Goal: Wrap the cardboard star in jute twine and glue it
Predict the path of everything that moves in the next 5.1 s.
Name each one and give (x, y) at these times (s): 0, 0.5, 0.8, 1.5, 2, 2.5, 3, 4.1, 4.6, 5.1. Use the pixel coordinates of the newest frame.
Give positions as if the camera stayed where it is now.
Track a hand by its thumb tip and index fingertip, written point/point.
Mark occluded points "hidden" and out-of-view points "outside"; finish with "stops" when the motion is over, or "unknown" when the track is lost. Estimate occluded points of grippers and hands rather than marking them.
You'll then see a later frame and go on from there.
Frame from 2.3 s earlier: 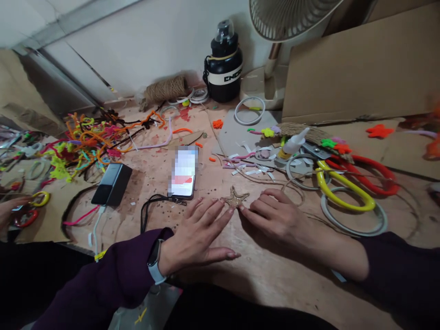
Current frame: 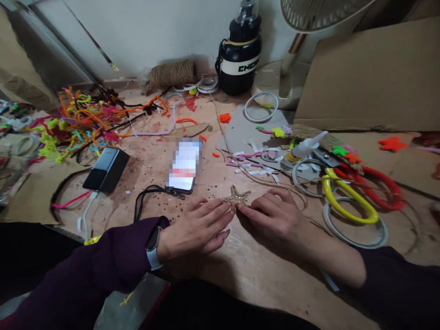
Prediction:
left hand: (228, 230)/(235, 214) (230, 232)/(234, 214) (232, 224)/(238, 211) (233, 212)/(239, 206) (233, 214)/(241, 209) (231, 213)/(241, 207) stops
right hand: (247, 212)/(240, 208) (250, 210)/(244, 210) (252, 212)/(245, 213) (255, 214)/(249, 216) (255, 213)/(249, 216) (256, 205)/(251, 211) (257, 203)/(249, 208) (245, 198)/(245, 199) stops

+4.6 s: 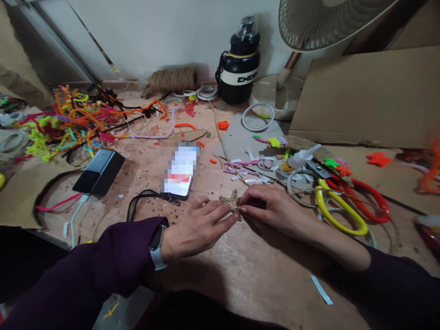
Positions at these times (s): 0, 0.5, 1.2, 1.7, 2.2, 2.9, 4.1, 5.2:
left hand: (224, 222)/(237, 217) (224, 220)/(238, 215) (224, 224)/(238, 217) (224, 229)/(236, 218) (222, 232)/(235, 218) (222, 211)/(218, 209) (226, 229)/(229, 207) (237, 243)/(229, 199)
right hand: (240, 206)/(241, 208) (241, 204)/(240, 207) (241, 200)/(245, 199) (240, 249)/(233, 207) (247, 240)/(238, 214) (239, 243)/(235, 218) (241, 238)/(236, 216) (241, 236)/(236, 217)

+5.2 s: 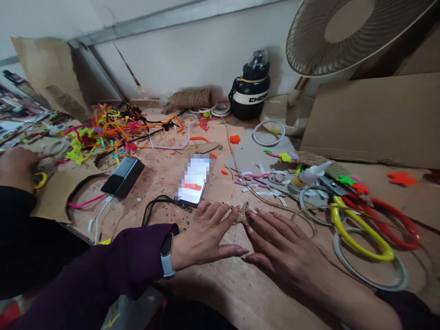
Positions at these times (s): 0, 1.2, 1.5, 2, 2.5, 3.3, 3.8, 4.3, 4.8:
twine-wrapped cardboard star: (242, 214) (242, 214) (242, 214) (241, 215) (242, 216) (242, 214) (241, 215) (247, 221) (247, 222)
left hand: (247, 255)/(240, 210) (235, 219)/(233, 217) (234, 218)/(233, 218) (233, 220)/(230, 219) (233, 219)/(229, 218) (247, 255)/(245, 213) (250, 281)/(246, 228) (256, 274)/(250, 233) (246, 237)/(240, 228)
right hand: (251, 249)/(246, 228) (250, 248)/(246, 228) (250, 248)/(247, 228) (249, 248)/(247, 229) (249, 247)/(247, 230) (252, 246)/(246, 229) (254, 250)/(246, 228) (264, 243)/(252, 233) (259, 247)/(248, 232)

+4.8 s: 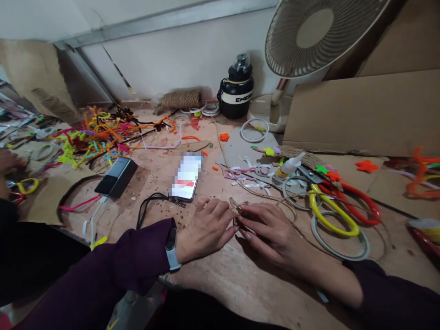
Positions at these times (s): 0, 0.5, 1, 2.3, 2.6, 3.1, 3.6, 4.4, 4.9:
twine-wrapped cardboard star: (236, 212) (236, 211) (242, 215) stops
left hand: (236, 225)/(230, 218) (233, 221)/(235, 217) (235, 234)/(239, 215) (234, 226)/(235, 221) stops
right hand: (247, 233)/(237, 220) (248, 231)/(237, 220) (257, 230)/(247, 218) (244, 225)/(246, 223) (246, 221)/(246, 221) (243, 223)/(245, 224) (249, 225)/(249, 224) (245, 222)/(244, 217) (244, 223)/(244, 216)

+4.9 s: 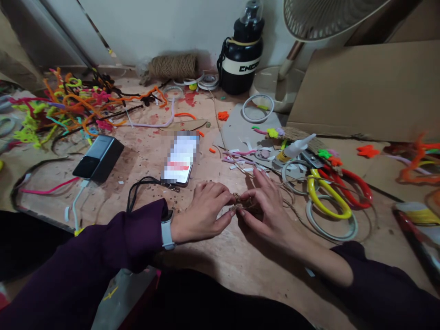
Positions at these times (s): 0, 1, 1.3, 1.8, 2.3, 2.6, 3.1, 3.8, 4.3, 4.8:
twine-wrapped cardboard star: (237, 202) (243, 206) (246, 206) (246, 206) (246, 206) (245, 208) (242, 208) stops
left hand: (233, 210)/(234, 204) (233, 216)/(237, 208) (233, 218)/(241, 213) (234, 217)/(243, 213) (234, 220)/(245, 214) (234, 214)/(242, 211) (240, 214)/(229, 217) stops
right hand: (242, 207)/(241, 200) (256, 205)/(251, 200) (260, 214)/(258, 209) (258, 221)/(253, 221) (258, 218)/(253, 220) (257, 219)/(250, 220) (253, 220)/(251, 223) (252, 222)/(248, 224) (258, 215)/(249, 218) (255, 213)/(248, 216)

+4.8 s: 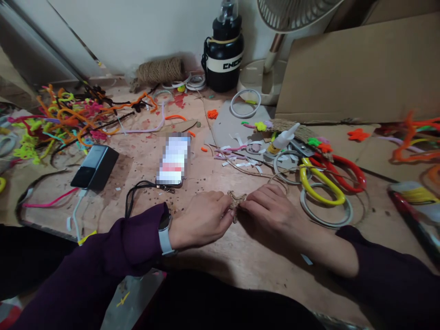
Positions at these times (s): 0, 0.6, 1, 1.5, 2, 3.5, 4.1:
left hand: (235, 211)/(226, 214) (232, 213)/(229, 211) (232, 214)/(229, 213) (232, 212)/(229, 212) (231, 227)/(233, 216) (227, 231)/(233, 226) (226, 231)/(234, 224)
right hand: (248, 206)/(242, 210) (249, 206)/(243, 210) (246, 207)/(242, 210) (245, 206)/(242, 211) (245, 209)/(241, 214) (241, 210)/(239, 210) (249, 220)/(242, 219)

